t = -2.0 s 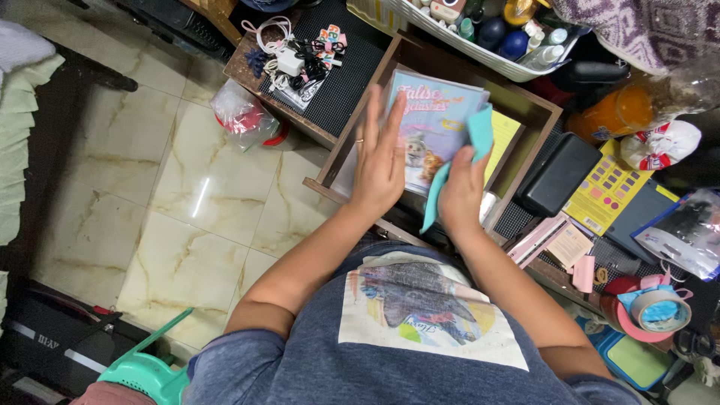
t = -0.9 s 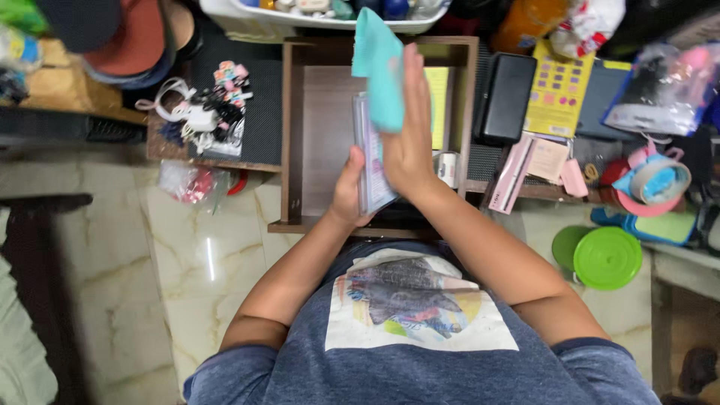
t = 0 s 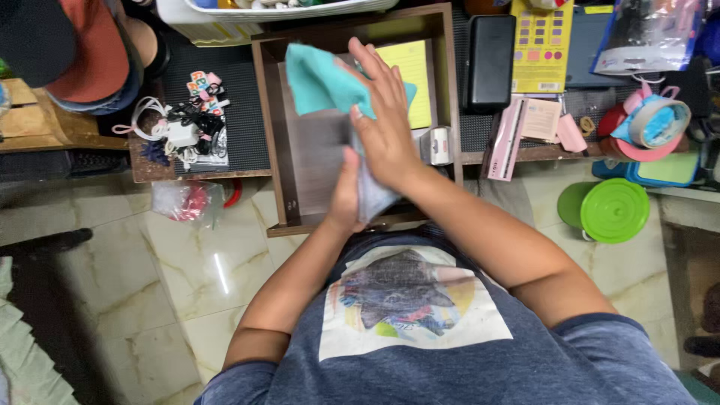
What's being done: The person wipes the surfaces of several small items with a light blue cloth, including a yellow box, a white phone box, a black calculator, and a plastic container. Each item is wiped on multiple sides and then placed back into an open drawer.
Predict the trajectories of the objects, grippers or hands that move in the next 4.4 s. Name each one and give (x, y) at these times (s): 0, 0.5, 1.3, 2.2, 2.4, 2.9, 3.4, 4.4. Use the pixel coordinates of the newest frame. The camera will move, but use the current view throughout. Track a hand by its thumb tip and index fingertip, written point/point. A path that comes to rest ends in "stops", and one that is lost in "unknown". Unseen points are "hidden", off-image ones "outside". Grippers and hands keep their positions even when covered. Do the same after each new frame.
light blue cloth: (328, 81) (346, 60) (373, 140) (390, 181) stops
clear plastic case with purple insert: (367, 174) (364, 176) (339, 95) (346, 106) (357, 103) (413, 65) (433, 56) (436, 60)
yellow notepad: (407, 83) (407, 83) (407, 83) (404, 78) (409, 73) (444, 41) (460, 41) (460, 45)
left hand: (345, 152)/(380, 128) (346, 139)/(372, 122) (320, 85)/(354, 77) (333, 91)/(349, 91) (347, 87)/(365, 86) (423, 52)/(420, 42) (437, 57)/(419, 39) (443, 70)/(420, 44)
right hand: (353, 121)/(338, 76) (353, 129)/(359, 75) (395, 164)/(379, 151) (372, 127)/(374, 77) (386, 108)/(370, 69) (436, 82)/(435, 53) (447, 107)/(458, 54) (447, 110)/(467, 43)

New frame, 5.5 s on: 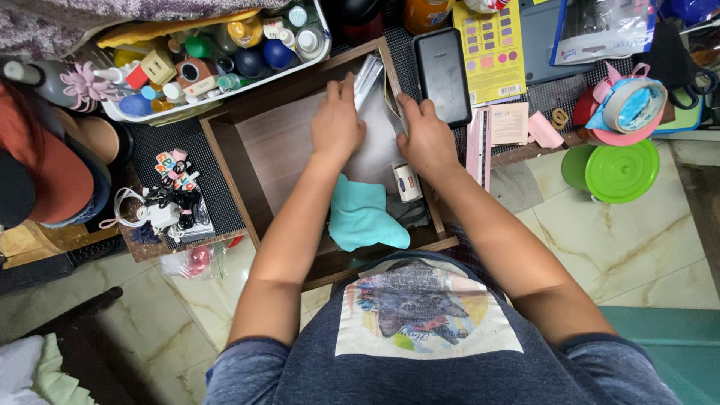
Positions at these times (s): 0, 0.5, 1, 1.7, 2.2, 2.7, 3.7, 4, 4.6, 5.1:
light blue cloth: (364, 216) (364, 216) (364, 216) (364, 216) (364, 216) (349, 208) (298, 146) (335, 182) (353, 219) (376, 158)
clear plastic case with purple insert: (364, 84) (334, 79) (329, 90) stops
yellow box with guitar picture: (491, 54) (491, 54) (491, 54) (502, 61) (453, 120) (283, 173) (313, 204) (314, 174) (341, 178) (360, 198)
left hand: (357, 125)/(347, 76) (318, 101)/(322, 69) (386, 133)/(400, 101) (493, 117)/(481, 79) (462, 111)/(452, 100) (236, 180)/(290, 149) (275, 224)/(312, 171) (272, 198)/(335, 169) (290, 193)/(365, 172) (350, 222)/(374, 176)
right hand: (401, 138)/(400, 96) (387, 142)/(382, 108) (453, 105)/(465, 77) (531, 88)/(531, 88) (470, 176)/(486, 167) (355, 249)/(342, 217) (287, 245)/(278, 190) (324, 261)/(325, 209) (349, 279)/(339, 249) (340, 231)/(360, 177)

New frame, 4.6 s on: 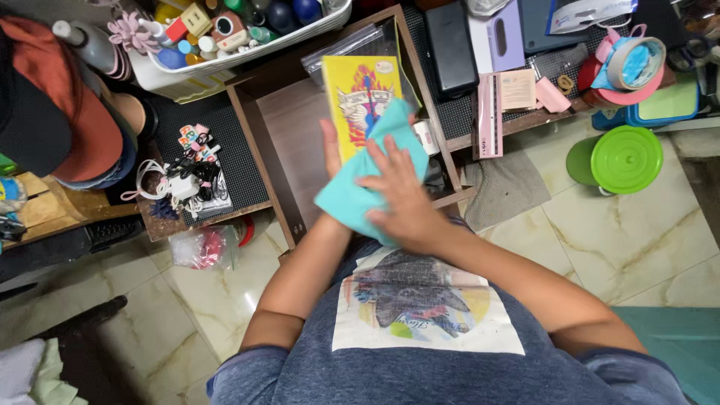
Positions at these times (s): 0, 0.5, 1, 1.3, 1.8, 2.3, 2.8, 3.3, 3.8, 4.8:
light blue cloth: (369, 178) (395, 103) (373, 104) (378, 106) (369, 112) (348, 113) (350, 122) (360, 148) (331, 150) (321, 94)
yellow box with guitar picture: (364, 117) (379, 144) (362, 186) (352, 179) (357, 186) (352, 188) (323, 141) (292, 134) (265, 153) (297, 146)
left hand: (318, 120)/(390, 103) (373, 155)/(394, 122) (364, 187)/(392, 170) (338, 195)/(374, 160) (355, 184)/(390, 161) (351, 184)/(380, 154) (294, 151)/(326, 122) (278, 146)/(297, 125) (250, 167)/(268, 147) (276, 163)/(288, 139)
right hand: (371, 216)/(362, 185) (369, 146)/(391, 85) (360, 122)/(351, 109) (364, 111)/(348, 97) (362, 118)/(348, 106) (346, 126)/(330, 113) (341, 158)/(337, 111) (364, 135)/(346, 106) (331, 143)/(305, 116) (312, 101)/(291, 75)

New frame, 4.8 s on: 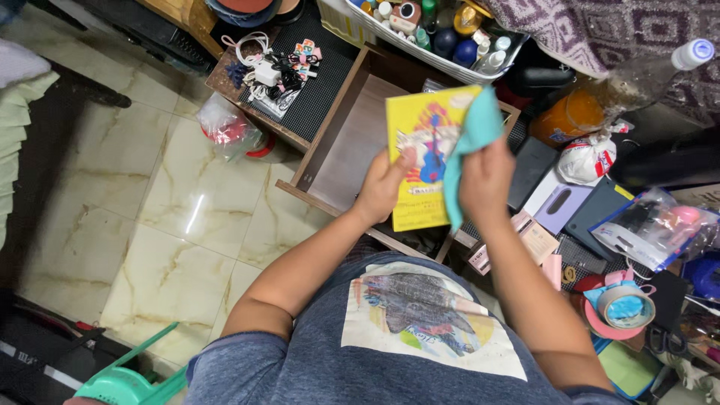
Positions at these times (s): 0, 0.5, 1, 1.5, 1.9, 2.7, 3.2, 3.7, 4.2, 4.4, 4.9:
light blue cloth: (472, 141) (471, 173) (494, 134) (476, 147) (458, 161) (510, 122) (492, 212) (482, 220) (470, 224) (470, 226) (516, 236)
yellow box with guitar picture: (432, 156) (408, 138) (431, 143) (419, 151) (459, 125) (430, 160) (443, 175) (482, 179) (487, 162) (486, 161) (470, 156)
small white shiny packet: (456, 215) (456, 215) (456, 215) (456, 215) (456, 215) (456, 215) (456, 215) (456, 215) (432, 209) (425, 192) (409, 155)
left hand: (409, 153)/(426, 146) (390, 160)/(398, 139) (355, 171)/(400, 155) (390, 165)/(399, 152) (425, 162)/(435, 143) (411, 186)/(417, 176) (426, 164)/(429, 157) (476, 169)/(472, 149) (478, 180)/(485, 139) (479, 178)/(487, 143) (476, 178)/(475, 154)
right hand: (473, 140)/(477, 112) (462, 178)/(463, 160) (491, 134)/(497, 108) (486, 149)/(493, 123) (453, 175)/(502, 149) (522, 131)/(521, 117) (490, 193)/(508, 169) (494, 196)/(505, 188) (465, 198)/(478, 193) (467, 199)/(482, 189) (541, 209)/(554, 205)

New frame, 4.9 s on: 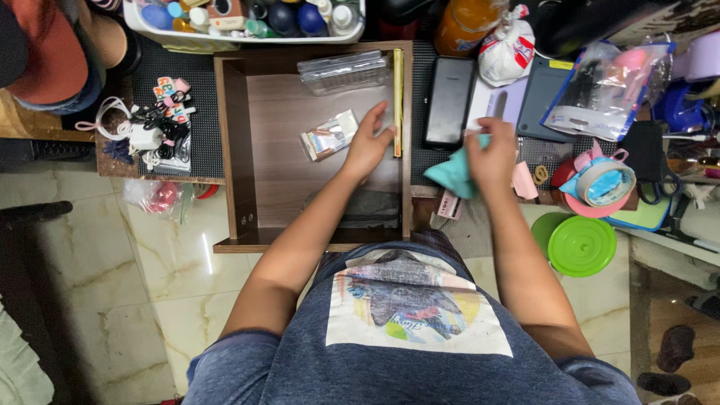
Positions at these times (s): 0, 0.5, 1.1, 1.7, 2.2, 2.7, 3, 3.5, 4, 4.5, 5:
light blue cloth: (457, 170) (482, 176) (496, 172) (474, 162) (265, 190) (223, 163) (217, 221) (204, 215) (217, 218) (216, 177) (192, 209)
white Galaxy phone box: (498, 101) (491, 106) (505, 107) (401, 138) (270, 161) (254, 215) (214, 180) (199, 190) (232, 204) (239, 253) (247, 253)
left hand: (395, 129)/(384, 102) (478, 165)/(489, 131) (474, 165)/(466, 127) (386, 159)/(394, 132) (250, 194)/(283, 174) (223, 207)/(269, 182) (185, 208)/(236, 181) (164, 242)/(201, 172) (217, 235)/(239, 179) (238, 273)/(246, 200) (250, 263)/(244, 201)
right hand: (469, 133)/(479, 121) (487, 135)/(513, 130) (503, 128)/(503, 136) (478, 136)/(490, 117) (292, 242)/(255, 227) (236, 231)/(217, 199) (223, 277)/(202, 247) (207, 257)/(209, 179) (219, 258)/(220, 190) (218, 191)/(217, 161) (195, 209)/(180, 200)

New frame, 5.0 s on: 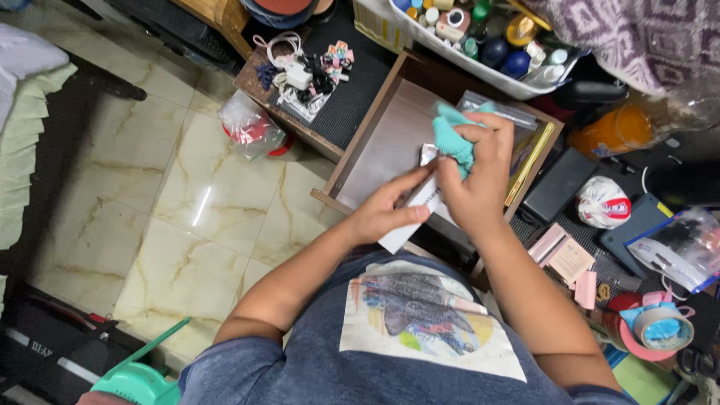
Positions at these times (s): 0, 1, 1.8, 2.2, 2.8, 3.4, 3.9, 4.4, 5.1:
light blue cloth: (453, 135) (475, 128) (453, 180) (455, 177) (479, 141) (475, 156) (451, 150) (420, 182) (498, 132)
white Galaxy phone box: (425, 200) (434, 198) (422, 151) (420, 145) (427, 194) (429, 164) (438, 164) (461, 182) (444, 200)
left hand: (426, 209)/(434, 161) (416, 221)/(432, 174) (378, 163)/(413, 161) (381, 161)/(409, 150) (391, 180)/(416, 155) (391, 154)/(409, 129) (400, 161)/(418, 135) (438, 234)/(443, 197) (420, 232)/(437, 179)
right hand: (449, 137)/(458, 122) (499, 129)/(495, 110) (451, 170)/(463, 143) (448, 178)/(453, 147) (486, 158)/(482, 151) (426, 209)/(443, 171) (426, 187)/(440, 146) (433, 197)/(426, 183) (498, 168)/(490, 142)

